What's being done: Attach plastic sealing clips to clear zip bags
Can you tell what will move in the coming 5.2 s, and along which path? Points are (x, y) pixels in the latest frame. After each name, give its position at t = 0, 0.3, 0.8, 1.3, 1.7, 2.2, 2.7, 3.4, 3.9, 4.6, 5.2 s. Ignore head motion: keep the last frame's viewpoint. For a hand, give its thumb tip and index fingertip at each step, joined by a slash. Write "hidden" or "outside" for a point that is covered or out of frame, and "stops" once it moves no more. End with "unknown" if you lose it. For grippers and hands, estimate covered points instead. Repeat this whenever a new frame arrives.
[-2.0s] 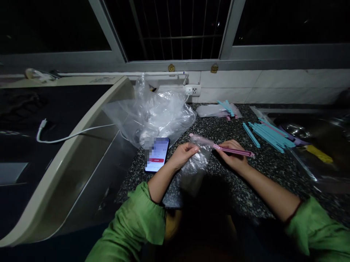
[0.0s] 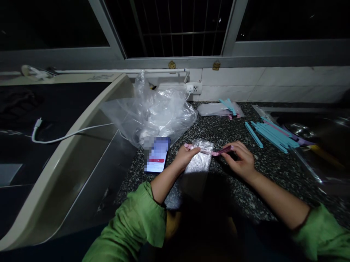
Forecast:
pink sealing clip: (211, 153) (205, 150) (206, 153) (206, 152) (206, 153) (204, 153) (207, 154) (204, 151) (203, 152) (211, 147) (209, 151)
clear zip bag: (196, 170) (197, 172) (195, 175) (193, 175) (194, 177) (196, 176) (197, 176) (189, 175) (192, 175) (198, 167) (205, 174)
left hand: (203, 148)/(199, 151) (207, 152)/(200, 156) (208, 154)/(199, 158) (210, 157)/(205, 160) (209, 155)/(204, 156) (205, 150)/(199, 155) (204, 151)/(202, 154) (199, 148)/(197, 148) (199, 148)/(198, 151) (207, 156)/(201, 160) (208, 154)/(203, 153)
right hand: (222, 153)/(222, 152) (214, 156)/(214, 154) (209, 157)/(208, 155) (208, 157)/(207, 155) (208, 157)/(208, 155) (211, 155)/(211, 148) (208, 160)/(209, 158) (206, 157)/(207, 156) (207, 156)/(207, 156) (214, 150)/(214, 150) (213, 154)/(213, 153)

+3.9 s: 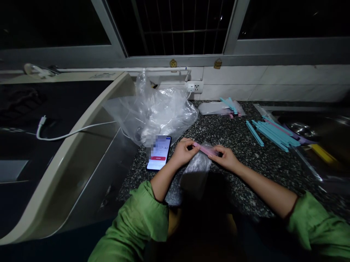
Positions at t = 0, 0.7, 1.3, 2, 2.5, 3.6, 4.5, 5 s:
pink sealing clip: (204, 150) (212, 145) (209, 149) (203, 141) (206, 145) (228, 106) stops
clear zip bag: (193, 172) (199, 165) (205, 171) (204, 161) (201, 166) (214, 110) (211, 108) (212, 108)
left hand: (200, 146)/(199, 149) (208, 154)/(202, 159) (209, 152)/(204, 151) (200, 141)/(197, 141) (203, 145)/(200, 145) (205, 118)/(203, 110) (200, 112)/(198, 103) (186, 122)/(184, 115)
right hand: (208, 154)/(208, 155) (215, 149)/(215, 148) (214, 152)/(213, 151) (209, 154)/(212, 157) (215, 148)/(215, 145) (230, 113)/(231, 114) (225, 106)/(227, 109) (193, 120)/(195, 123)

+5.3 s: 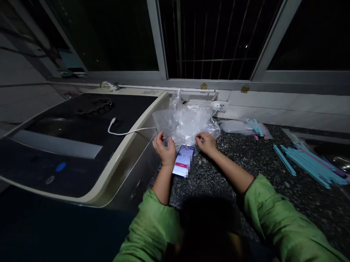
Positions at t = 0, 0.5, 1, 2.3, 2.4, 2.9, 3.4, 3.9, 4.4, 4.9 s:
clear zip bag: (167, 125) (171, 127) (186, 127) (258, 157) (259, 157) (254, 149) (254, 152) (263, 151) (257, 157) (255, 168)
left hand: (171, 138)/(164, 132) (165, 136)/(164, 135) (181, 144)/(183, 141) (226, 155)/(229, 154) (227, 156)/(230, 155) (217, 148)/(215, 140) (229, 155)/(229, 153) (221, 149)/(220, 150) (228, 169)/(227, 170) (231, 193)/(231, 195)
right hand: (196, 137)/(195, 138) (179, 136)/(178, 134) (198, 141)/(197, 138) (250, 163)/(248, 166) (251, 162)/(249, 163) (277, 152)/(275, 155) (270, 155)/(267, 158) (282, 150)/(281, 154) (290, 149)/(286, 157) (272, 150)/(272, 160)

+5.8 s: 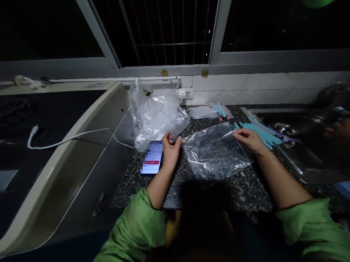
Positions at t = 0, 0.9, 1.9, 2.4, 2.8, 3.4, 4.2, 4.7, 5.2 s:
clear zip bag: (216, 153) (221, 159) (215, 183) (206, 174) (206, 173) (226, 177) (208, 155) (205, 146) (207, 144)
left hand: (181, 138)/(174, 133) (190, 143)/(189, 148) (205, 166)/(205, 172) (194, 144)/(192, 148) (192, 142)/(191, 144) (195, 158)/(195, 159) (188, 143)/(187, 146) (183, 140)/(183, 142) (186, 144)/(186, 142)
right hand: (232, 135)/(233, 136) (230, 133)/(232, 135) (212, 152)/(214, 155) (226, 134)/(221, 142) (221, 140)/(223, 144) (223, 140)/(225, 142) (228, 142)/(230, 143) (226, 144)/(227, 145) (225, 143)/(228, 144)

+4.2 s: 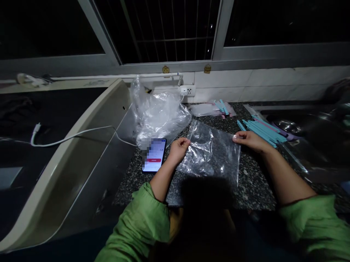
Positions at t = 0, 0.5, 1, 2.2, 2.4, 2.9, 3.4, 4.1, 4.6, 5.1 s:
clear zip bag: (211, 153) (208, 143) (210, 142) (213, 155) (212, 155) (214, 154) (211, 153) (211, 165) (214, 166) (208, 172)
left hand: (191, 141)/(189, 144) (185, 137)/(185, 139) (189, 142)/(189, 140) (187, 143)/(192, 145) (187, 143)/(192, 145) (187, 139)/(192, 141) (191, 141)/(188, 145) (196, 145)/(194, 148) (199, 146)/(194, 151) (200, 148)/(194, 150)
right hand: (231, 140)/(234, 141) (229, 142)/(230, 143) (229, 141)/(231, 142) (228, 144)/(230, 146) (228, 145)/(230, 146) (229, 144)/(231, 145) (228, 146)/(231, 147) (219, 160)/(223, 160) (211, 156)/(215, 159) (212, 159)/(216, 161)

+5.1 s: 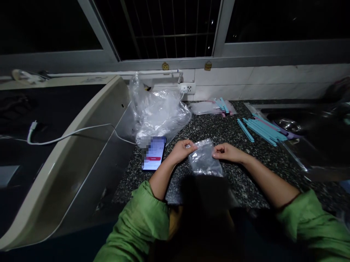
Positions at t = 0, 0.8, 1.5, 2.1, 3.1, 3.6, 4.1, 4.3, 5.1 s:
clear zip bag: (208, 171) (202, 173) (203, 162) (198, 156) (197, 160) (196, 162) (194, 165) stops
light blue sealing clip: (246, 131) (246, 131) (246, 131) (246, 131) (240, 126) (224, 128) (215, 132) (212, 134) (201, 143)
left hand: (200, 147)/(194, 149) (203, 148)/(200, 150) (205, 151)/(200, 154) (198, 141)/(196, 144) (196, 143)/(193, 147) (195, 147)/(197, 145) (194, 149)/(198, 146) (194, 149)/(199, 144) (194, 150)/(196, 148)
right hand: (212, 157)/(215, 159) (212, 148)/(214, 151) (216, 140)/(219, 142) (213, 144)/(216, 147) (244, 132)/(248, 134) (230, 135)/(233, 135) (222, 138)/(224, 138) (219, 140)/(221, 140) (210, 149)/(211, 147)

